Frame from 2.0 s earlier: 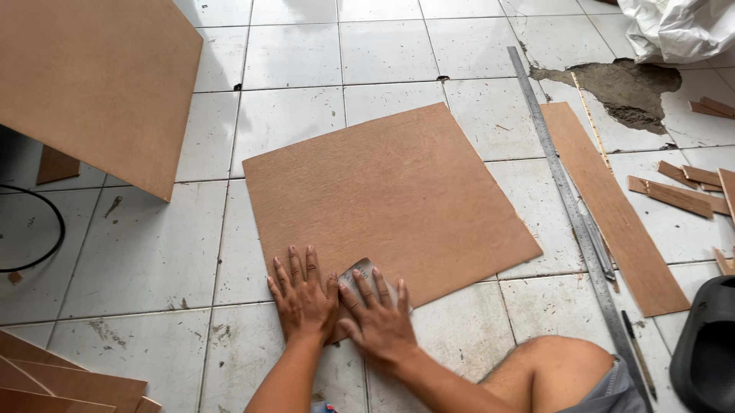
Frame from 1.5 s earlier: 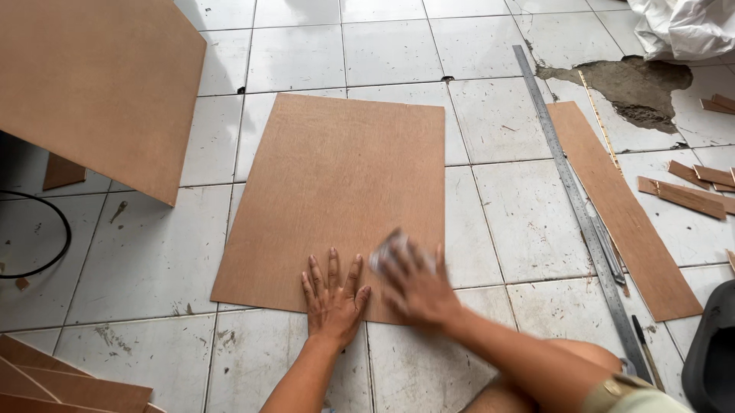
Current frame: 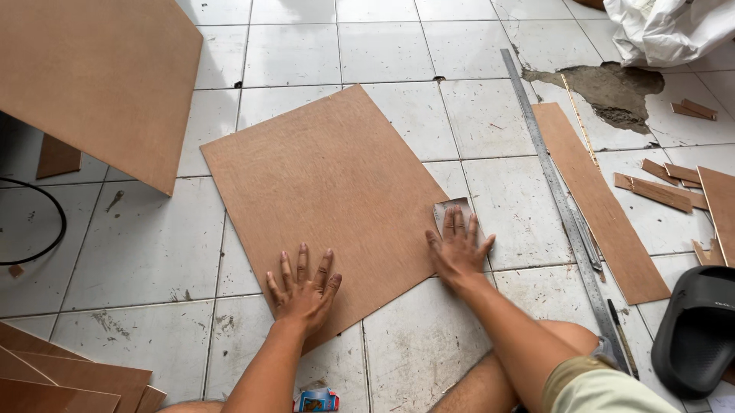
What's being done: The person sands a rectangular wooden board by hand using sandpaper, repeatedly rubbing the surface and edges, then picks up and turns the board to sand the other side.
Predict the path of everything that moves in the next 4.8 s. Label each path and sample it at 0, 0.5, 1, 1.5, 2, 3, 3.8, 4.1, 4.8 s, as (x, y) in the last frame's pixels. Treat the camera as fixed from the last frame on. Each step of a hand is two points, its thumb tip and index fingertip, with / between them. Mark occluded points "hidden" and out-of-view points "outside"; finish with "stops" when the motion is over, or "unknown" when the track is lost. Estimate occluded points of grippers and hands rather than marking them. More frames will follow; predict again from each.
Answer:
light brown plywood board: (325, 206) (334, 209) (338, 210) (290, 141) (240, 33) (38, 40) (94, 80) stops
sandpaper piece: (454, 217) (514, 217) (544, 250) stops
reddish stained plywood board: (46, 399) (46, 399) (46, 399) (46, 399) (46, 399) (46, 399) (46, 399) outside (21, 387)
left hand: (338, 278)/(328, 252) (336, 274)/(326, 249) (278, 271)/(262, 285) (98, 103)/(155, 94) (10, 219)/(43, 188) (59, 236)/(89, 205) outside outside outside
right hand: (425, 236)/(446, 212) (485, 222)/(512, 208) (440, 246)/(451, 226) (279, 296)/(304, 209) (183, 151)/(219, 72) (13, 131)/(36, 85) outside/(34, 361) outside (44, 397)/(58, 389)

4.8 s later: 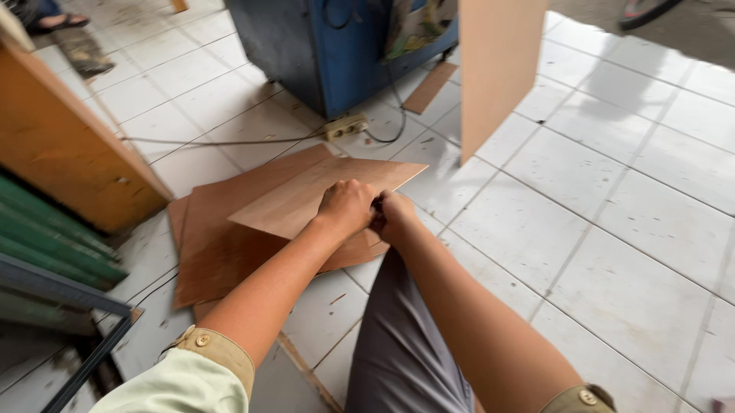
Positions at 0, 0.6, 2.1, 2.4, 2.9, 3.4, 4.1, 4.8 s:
light brown plywood board: (503, 63) (503, 63) (507, 81) (497, 61) (502, 34) stops
reddish stained plywood board: (322, 197) (548, 225) (566, 248) (520, 224) (503, 182) (503, 185) (577, 245) (558, 202)
large plywood sheet: (506, 16) (506, 16) (474, 8) outside outside (482, 26) stops
small wood splinter: hidden hidden (465, 252) (450, 230) (423, 190) (426, 195) (509, 269) (571, 329)
small crumpled brown scrap: hidden hidden (524, 220) (483, 202) (471, 156) (473, 162) (574, 236) (565, 233)
left hand: (371, 209)/(367, 208) (617, 243)/(608, 245) (456, 83)/(437, 75) (429, 36)/(432, 32) (415, 29)/(421, 25) (424, 90)/(405, 82) (622, 176)/(606, 170) (539, 164)/(526, 166)
right hand: (377, 200)/(376, 202) (702, 309)/(655, 307) (639, 275)/(650, 282) (589, 243)/(598, 240) (569, 188)/(573, 181) (572, 186)/(578, 178) (680, 343)/(687, 339) (686, 338)/(642, 338)

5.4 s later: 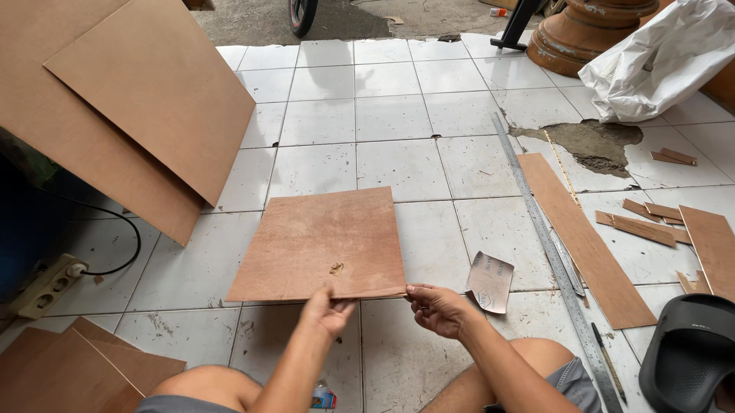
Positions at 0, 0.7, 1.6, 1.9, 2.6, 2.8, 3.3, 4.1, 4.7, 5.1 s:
sandpaper piece: (489, 282) (489, 282) (489, 282) (489, 282) (489, 282) (489, 282) (489, 282) (489, 282) (470, 308) (446, 279)
reddish stained plywood board: (327, 244) (340, 240) (332, 236) (322, 243) (346, 248) (383, 257) (399, 256) (389, 249) (379, 238) (321, 225)
small crumpled brown scrap: (336, 268) (341, 269) (332, 264) (327, 270) (354, 275) (379, 286) (392, 294) (542, 240) stops
left hand: (323, 283)/(323, 290) (341, 283)/(344, 285) (381, 271)/(379, 275) (379, 279)/(376, 283) (360, 291)/(355, 287) (374, 301)/(368, 296) (393, 311)/(390, 306) (373, 279)/(359, 274) (360, 267)/(347, 252) (280, 211)/(308, 195)
right hand: (407, 292)/(407, 289) (412, 286)/(412, 284) (407, 282)/(402, 281) (400, 290)/(400, 277) (449, 278)/(456, 271) (423, 275)/(424, 267) (398, 289)/(396, 290) (553, 265)/(533, 277) (463, 313)/(495, 284) (469, 263)/(470, 273)

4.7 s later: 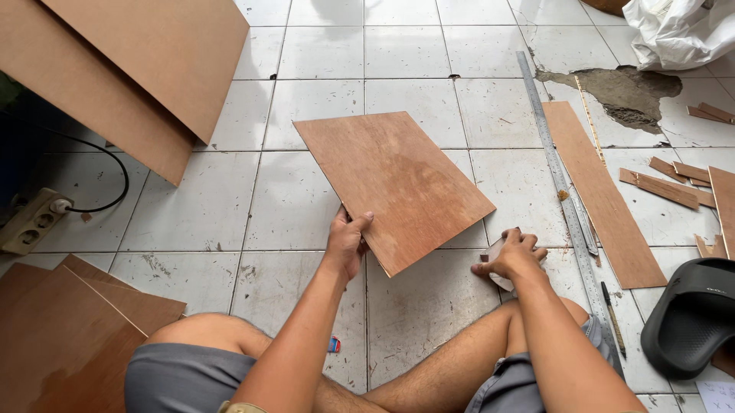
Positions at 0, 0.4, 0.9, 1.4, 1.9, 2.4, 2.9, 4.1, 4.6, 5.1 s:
sandpaper piece: (498, 263) (491, 237) (502, 71) (509, 219) (599, 110) (569, 106) (503, 217) (362, 243) (379, 240) (427, 229)
reddish stained plywood board: (393, 184) (336, 164) (361, 169) (337, 163) (367, 189) (363, 190) (351, 183) (371, 179) stops
left hand: (372, 213)/(356, 196) (288, 144)/(321, 127) (348, 124)/(351, 119) (382, 127)/(331, 45) (399, 146)/(408, 143) (404, 147)/(406, 131) (405, 132)/(407, 75) (355, 229)/(348, 246) (363, 234)/(365, 253) (359, 235)/(359, 253)
right hand: (473, 266)/(508, 238) (488, 214)/(488, 225) (460, 133)/(450, 84) (447, 184)/(445, 174) (471, 175)/(484, 121) (464, 158)/(483, 104) (436, 211)/(434, 199) (384, 270)/(362, 247) (406, 265)/(388, 233) (425, 254)/(417, 220)

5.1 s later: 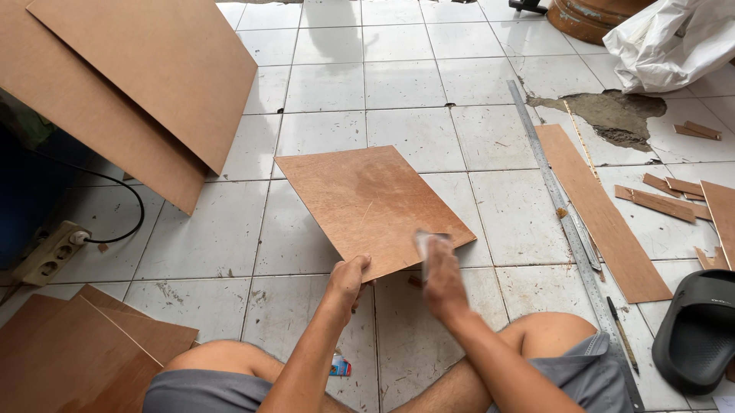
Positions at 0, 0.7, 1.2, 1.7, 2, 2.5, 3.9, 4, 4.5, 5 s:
sandpaper piece: (432, 244) (398, 259) (453, 251) (455, 248) (455, 248) (455, 248) (462, 244) (448, 246) (454, 246) (468, 247)
right hand: (430, 274)/(421, 241) (401, 293)/(389, 254) (442, 279)/(439, 238) (444, 277)/(449, 238) (444, 275)/(447, 237) (445, 276)/(448, 237) (448, 274)/(448, 233) (436, 277)/(430, 236) (442, 273)/(443, 235) (450, 267)/(455, 233)

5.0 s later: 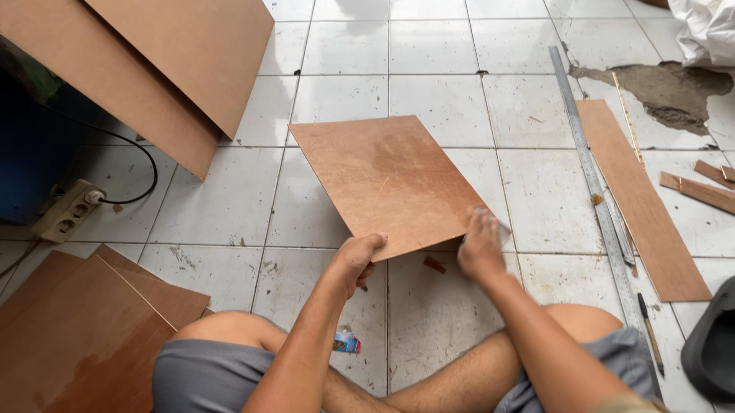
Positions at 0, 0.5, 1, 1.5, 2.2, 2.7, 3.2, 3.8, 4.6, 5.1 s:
sandpaper piece: (490, 228) (428, 239) (479, 231) (423, 243) (457, 234) (506, 228) (431, 238) (461, 226) (417, 238) (416, 230)
reddish stained plywood board: (390, 180) (394, 185) (394, 185) (398, 185) (398, 186) (393, 186) (396, 182) (392, 181) (392, 181) (404, 187)
left hand: (383, 240)/(373, 248) (388, 245)/(377, 251) (389, 246)/(379, 252) (392, 245)/(386, 254) (384, 245)/(381, 259) (383, 245)/(378, 257) (380, 241)/(362, 251) (376, 228)/(383, 250) (387, 237)/(392, 265) (390, 232)/(380, 260)
right hand: (470, 248)/(477, 213) (434, 274)/(416, 232) (454, 256)/(455, 218) (420, 275)/(410, 233) (453, 255)/(458, 222) (476, 247)/(489, 215) (429, 265)/(422, 228) (442, 260)/(440, 217) (403, 275)/(401, 226) (408, 269)/(400, 222)

